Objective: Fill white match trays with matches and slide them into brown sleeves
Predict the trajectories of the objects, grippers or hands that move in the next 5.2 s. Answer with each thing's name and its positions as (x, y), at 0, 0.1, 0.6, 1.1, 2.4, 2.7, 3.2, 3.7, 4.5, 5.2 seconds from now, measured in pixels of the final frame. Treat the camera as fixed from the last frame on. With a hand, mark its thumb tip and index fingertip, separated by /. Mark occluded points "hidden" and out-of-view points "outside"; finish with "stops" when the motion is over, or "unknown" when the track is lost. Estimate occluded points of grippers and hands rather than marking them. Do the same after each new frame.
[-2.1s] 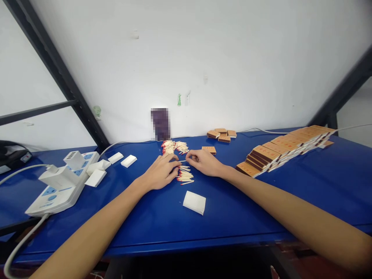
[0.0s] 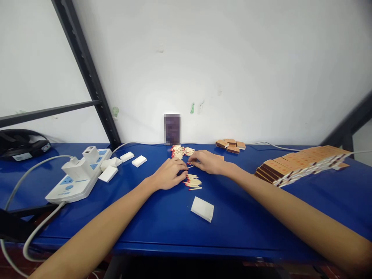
left hand: (188, 172)/(190, 173) (188, 172)/(190, 173) (188, 172)/(191, 171) (188, 171)/(191, 169) (186, 170)/(189, 168) (186, 170)/(189, 168) (187, 170)/(190, 167) (187, 171)/(192, 168) (188, 171)/(191, 170) (188, 169)/(190, 165)
right hand: (191, 163)/(188, 165) (190, 163)/(188, 163) (198, 164)/(195, 164) (198, 164)/(196, 164) (196, 168)/(195, 171) (197, 164)/(196, 166) (196, 165)/(194, 167) (196, 166)/(193, 167) (196, 166)/(191, 168) (196, 164)/(194, 166)

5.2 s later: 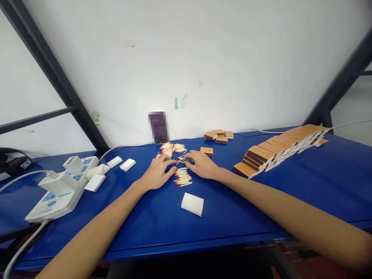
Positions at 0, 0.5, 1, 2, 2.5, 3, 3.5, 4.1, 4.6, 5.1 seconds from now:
left hand: (176, 167)/(179, 162) (177, 168)/(180, 164) (178, 170)/(182, 167) (176, 167)/(180, 166) (164, 156)/(166, 160) (158, 158)/(160, 160) (162, 163)/(160, 164) (166, 163)/(165, 165) (174, 164)/(172, 167) (162, 161)/(163, 161)
right hand: (185, 161)/(183, 163) (187, 162)/(183, 164) (187, 158)/(185, 159) (185, 158)/(181, 156) (185, 158)/(184, 161) (186, 155)/(184, 156) (181, 161)/(182, 164) (183, 163)/(181, 165) (179, 164)/(179, 168) (181, 160)/(176, 161)

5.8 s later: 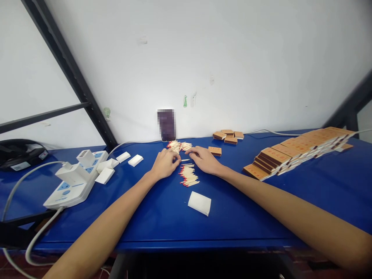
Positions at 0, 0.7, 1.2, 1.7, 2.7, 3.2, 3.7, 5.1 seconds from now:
left hand: (180, 160)/(180, 162) (169, 157)/(168, 157) (176, 158)/(176, 160) (169, 156)/(169, 156) (173, 157)/(172, 159) (178, 159)/(177, 160) (172, 156)/(171, 158) (192, 189)/(194, 158)
right hand: (191, 154)/(185, 155) (190, 155)/(185, 157) (190, 155)/(184, 157) (190, 156)/(185, 160) (191, 156)/(185, 159) (191, 156)/(184, 157) (190, 156)/(184, 160) (194, 188)/(182, 155)

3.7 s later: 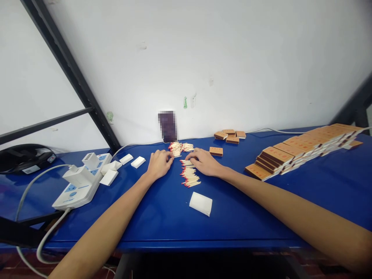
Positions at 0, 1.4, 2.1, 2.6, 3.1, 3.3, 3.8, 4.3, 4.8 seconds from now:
left hand: (173, 158)/(173, 159) (193, 190)/(194, 159) (185, 179)/(194, 168) (171, 159)/(174, 159) (171, 161)/(174, 160) (170, 160)/(172, 159) (170, 159)/(172, 158) (171, 159)/(172, 158) (181, 167)/(179, 171)
right hand: (192, 157)/(185, 161) (195, 190)/(183, 156) (193, 179)/(182, 165) (190, 169)/(184, 164) (194, 162)/(190, 164) (194, 164)/(191, 166) (193, 160)/(200, 165) (191, 162)/(198, 168) (189, 181)/(183, 172)

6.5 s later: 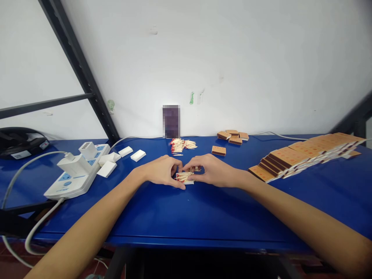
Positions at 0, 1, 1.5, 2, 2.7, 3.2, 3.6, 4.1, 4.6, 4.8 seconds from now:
left hand: (186, 190)/(178, 177) (179, 179)/(185, 168) (186, 177)/(185, 175) (190, 186)/(184, 178) (189, 188)/(182, 180) (188, 188)/(183, 180) (192, 188)/(186, 178) (188, 184)/(184, 174) (188, 182)/(189, 170) (189, 180)/(195, 168)
right hand: (187, 179)/(182, 175) (194, 184)/(190, 178) (189, 180)/(187, 178) (189, 177)/(190, 176) (191, 174)/(190, 175) (191, 175)/(190, 172) (191, 175)/(190, 173) (199, 162)/(196, 163) (194, 167)/(194, 166) (198, 167)/(199, 168)

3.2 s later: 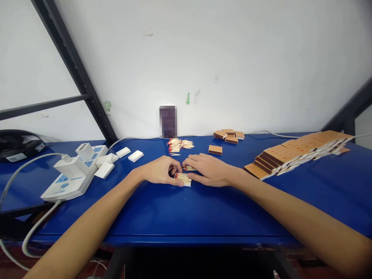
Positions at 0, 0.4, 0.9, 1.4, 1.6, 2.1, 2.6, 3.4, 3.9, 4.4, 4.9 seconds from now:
white match tray: (183, 181) (183, 181) (181, 177) (182, 175) (183, 174) (185, 173) (185, 172) (188, 173) stops
bunch of red-tipped matches: (183, 178) (183, 178) (181, 175) (182, 174) (183, 173) (185, 172) (185, 171) (188, 173) stops
small bunch of red-tipped matches: (189, 168) (189, 168) (189, 168) (191, 166) (193, 166) (194, 165) (194, 163) (193, 165) (194, 163) (194, 164) (199, 164)
left hand: (185, 187)/(180, 179) (188, 187)/(183, 178) (185, 183)/(181, 174) (185, 181)/(186, 169) (186, 179)/(192, 168) (187, 178)/(188, 169) (189, 178)/(184, 167) (192, 182)/(192, 171) (185, 166)/(189, 168) (185, 156)/(188, 157) (191, 173)/(200, 165)
right hand: (187, 175)/(187, 172) (188, 175)/(187, 173) (195, 161)/(193, 162) (191, 166)/(191, 166) (194, 167)/(196, 167) (198, 167)/(200, 168) (195, 164)/(199, 165) (192, 172)/(194, 172) (194, 165)/(192, 166) (195, 166)/(197, 165) (201, 166)/(203, 167)

